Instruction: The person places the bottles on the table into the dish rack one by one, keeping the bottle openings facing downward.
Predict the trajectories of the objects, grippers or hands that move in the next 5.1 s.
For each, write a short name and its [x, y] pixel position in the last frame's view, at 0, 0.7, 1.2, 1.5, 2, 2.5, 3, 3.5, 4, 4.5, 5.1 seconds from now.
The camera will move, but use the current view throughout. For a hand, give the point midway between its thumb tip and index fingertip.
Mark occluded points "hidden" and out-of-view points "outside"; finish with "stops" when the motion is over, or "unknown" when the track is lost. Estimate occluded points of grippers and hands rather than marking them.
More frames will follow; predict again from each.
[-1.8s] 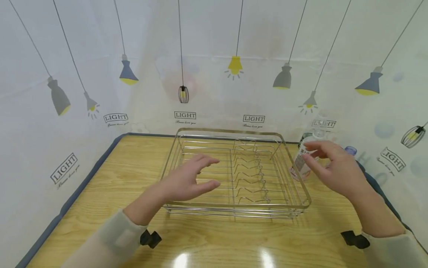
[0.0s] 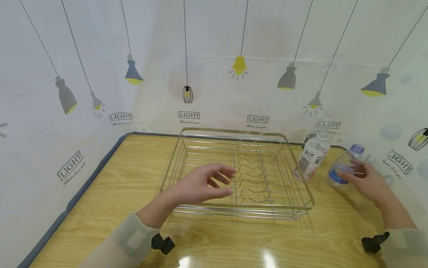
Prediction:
clear water bottle with blue label: [345, 166] [348, 144] [291, 158] [264, 169] [248, 178] [246, 176] [243, 174] [244, 168] [240, 164] [232, 159] [230, 156]
left hand: [234, 180] [234, 177] [237, 175] [240, 174] [239, 171] [232, 173] [227, 172] [227, 172] [232, 168] [229, 164] [226, 161]
right hand: [341, 165] [341, 146] [291, 159] [265, 169] [251, 177] [256, 173] [258, 169] [259, 158] [249, 149] [242, 145] [234, 147]

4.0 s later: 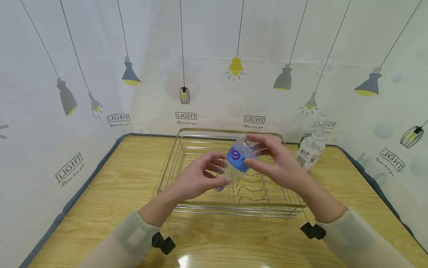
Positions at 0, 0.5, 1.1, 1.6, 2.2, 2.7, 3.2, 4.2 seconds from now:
clear water bottle with blue label: [236, 162] [229, 158] [227, 155] [229, 145] [228, 134] [213, 122] [198, 120] [189, 137]
left hand: [229, 167] [226, 163] [223, 160] [204, 163] [173, 172] [176, 177] stops
right hand: [245, 148] [239, 145] [231, 146] [234, 136] [232, 125] [218, 113] [203, 111] [194, 128]

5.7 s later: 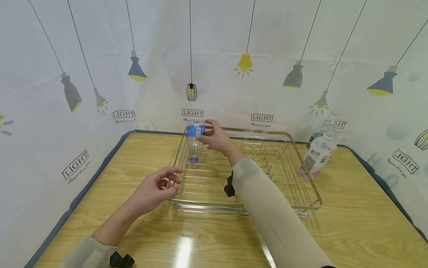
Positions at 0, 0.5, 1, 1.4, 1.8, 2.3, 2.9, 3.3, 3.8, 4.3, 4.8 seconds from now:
pink and white tea bottle: [319, 155] [319, 155] [319, 155] [319, 155] [319, 155] [319, 155] [319, 155] [319, 155] [319, 156] [321, 155] [329, 148]
right hand: [202, 128] [204, 126] [209, 113] [220, 107] [255, 111] [314, 124] [334, 141] [326, 147] [318, 149] [314, 151] [326, 143]

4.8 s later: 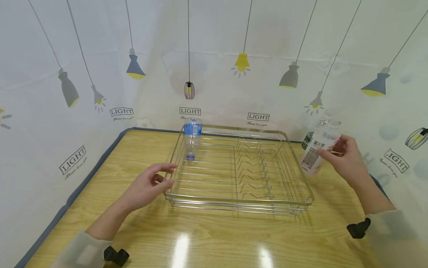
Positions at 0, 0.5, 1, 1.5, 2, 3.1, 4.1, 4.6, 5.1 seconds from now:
pink and white tea bottle: [321, 146] [325, 135] [295, 142] [268, 158] [256, 168] [247, 164] [246, 160] [244, 158] [239, 149]
left hand: [177, 172] [170, 168] [186, 162] [217, 159] [234, 159] [221, 164] [227, 161] [233, 161] [226, 152]
right hand: [320, 142] [323, 130] [292, 135] [263, 149] [251, 164] [260, 160] [263, 153] [255, 149] [254, 134]

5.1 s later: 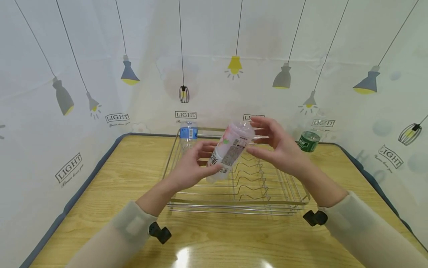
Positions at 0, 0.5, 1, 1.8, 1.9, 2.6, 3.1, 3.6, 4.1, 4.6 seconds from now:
pink and white tea bottle: [230, 150] [227, 146] [228, 148] [228, 146] [229, 145] [232, 133] [229, 119] [216, 112] [203, 110] [204, 116]
left hand: [221, 154] [220, 149] [221, 149] [218, 150] [213, 152] [177, 163] [175, 175] [177, 179] stops
right hand: [248, 135] [237, 141] [232, 141] [232, 139] [233, 137] [236, 127] [233, 113] [221, 107] [209, 105] [210, 111]

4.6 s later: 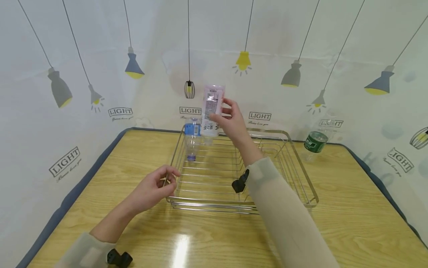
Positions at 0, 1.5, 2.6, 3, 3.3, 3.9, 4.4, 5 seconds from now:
pink and white tea bottle: [211, 113] [211, 132] stops
right hand: [217, 108] [217, 126] [217, 128] [222, 119] [227, 107] [264, 97] [305, 119] [330, 128]

